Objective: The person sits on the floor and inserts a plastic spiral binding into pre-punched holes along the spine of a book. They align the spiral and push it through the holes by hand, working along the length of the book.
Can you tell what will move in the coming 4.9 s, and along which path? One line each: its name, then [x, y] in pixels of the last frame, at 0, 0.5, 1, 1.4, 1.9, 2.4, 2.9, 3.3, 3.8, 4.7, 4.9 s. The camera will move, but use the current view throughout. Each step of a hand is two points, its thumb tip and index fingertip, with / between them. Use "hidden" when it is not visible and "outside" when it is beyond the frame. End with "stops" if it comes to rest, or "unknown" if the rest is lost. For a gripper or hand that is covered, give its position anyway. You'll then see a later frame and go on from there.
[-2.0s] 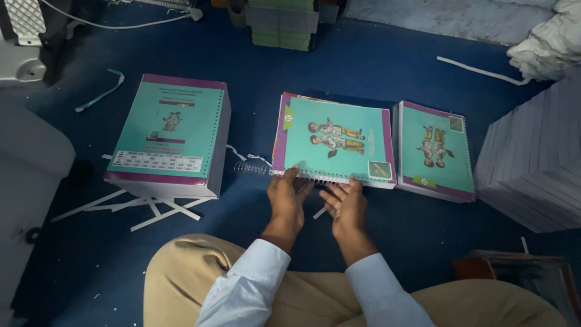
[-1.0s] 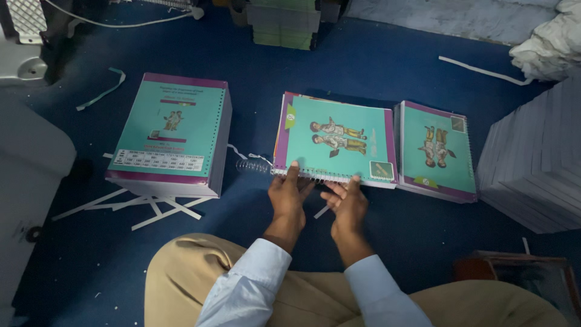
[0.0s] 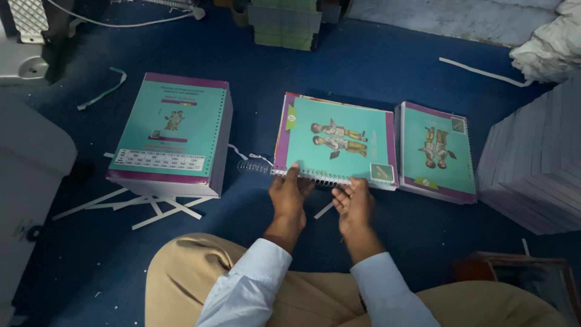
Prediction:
left hand: [295, 166]/[297, 167] [297, 169]/[295, 167] [304, 158]/[301, 169] [304, 173]/[301, 167] [297, 164]/[302, 169] [300, 167]/[296, 177] [294, 171]/[296, 170] [296, 162]/[296, 175] stops
right hand: [355, 178]/[348, 179] [352, 172]/[344, 184] [351, 178]/[350, 174] [356, 168]/[348, 178] [336, 181]/[338, 178] [341, 176]/[338, 176] [336, 174]/[335, 183] [348, 181]/[346, 182] [358, 185]/[355, 185] [364, 175]/[350, 175] [359, 174]/[348, 179]

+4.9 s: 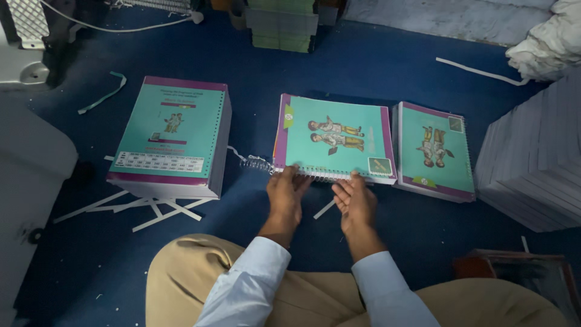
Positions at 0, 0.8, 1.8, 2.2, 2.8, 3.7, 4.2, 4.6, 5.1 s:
right hand: [356, 172]/[345, 178] [357, 170]/[343, 185] [331, 176]/[331, 172] [337, 176]/[334, 173] [338, 172]/[333, 176] [356, 181]/[353, 179] [357, 175]/[350, 178] stops

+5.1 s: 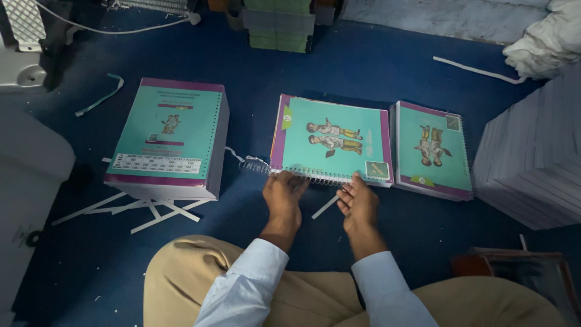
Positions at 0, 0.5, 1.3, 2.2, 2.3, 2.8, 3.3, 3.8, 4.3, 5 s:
left hand: [290, 173]/[291, 167] [296, 162]/[292, 170] [298, 161]/[297, 167] [291, 165]/[294, 168] stops
right hand: [357, 173]/[349, 180] [350, 175]/[344, 171] [331, 182]/[334, 175] [336, 172]/[335, 178] [338, 170]/[334, 178] [344, 172]/[342, 177] [365, 182]/[360, 180] [365, 176]/[354, 179] [362, 171]/[353, 182] [354, 175]/[349, 177]

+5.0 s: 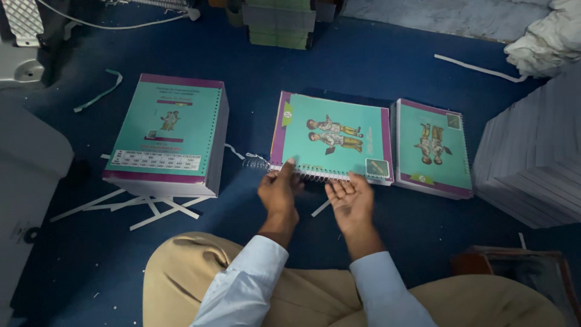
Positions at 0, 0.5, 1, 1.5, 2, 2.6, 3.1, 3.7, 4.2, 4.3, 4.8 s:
left hand: [291, 161]/[284, 169] [293, 165]/[290, 166] [283, 162]/[285, 162] [285, 155]/[288, 169] [308, 166]/[300, 168] [301, 163]/[297, 163] [300, 160]/[297, 161] stops
right hand: [353, 172]/[348, 174] [352, 170]/[337, 175] [338, 172]/[334, 176] [338, 173]/[337, 172] [346, 170]/[338, 175] [355, 171]/[351, 176] [364, 178]/[363, 179] [368, 174]/[365, 174] [366, 172]/[357, 175] stops

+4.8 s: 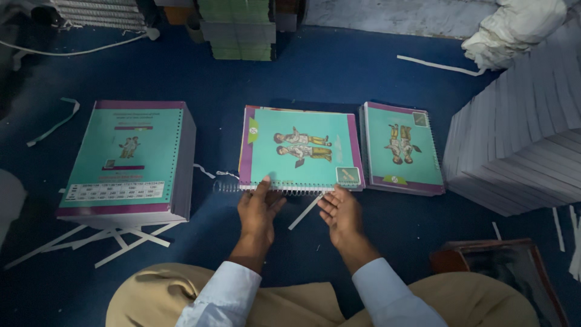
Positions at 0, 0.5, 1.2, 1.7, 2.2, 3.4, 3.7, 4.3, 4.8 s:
right hand: [338, 185]/[328, 190] [337, 183]/[328, 191] [340, 179]/[329, 190] [324, 185]/[321, 188] [317, 190]/[315, 183] [323, 186]/[316, 185] [318, 185]/[316, 188] [309, 190]/[307, 186] [314, 186]/[308, 185]

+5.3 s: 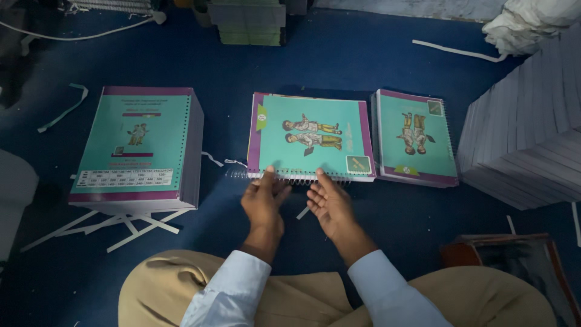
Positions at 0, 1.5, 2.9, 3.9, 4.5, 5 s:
right hand: [321, 173]/[318, 179] [349, 169]/[339, 184] [323, 169]/[318, 181] [326, 174]/[319, 174] [347, 176]/[341, 176] [349, 177]/[347, 179]

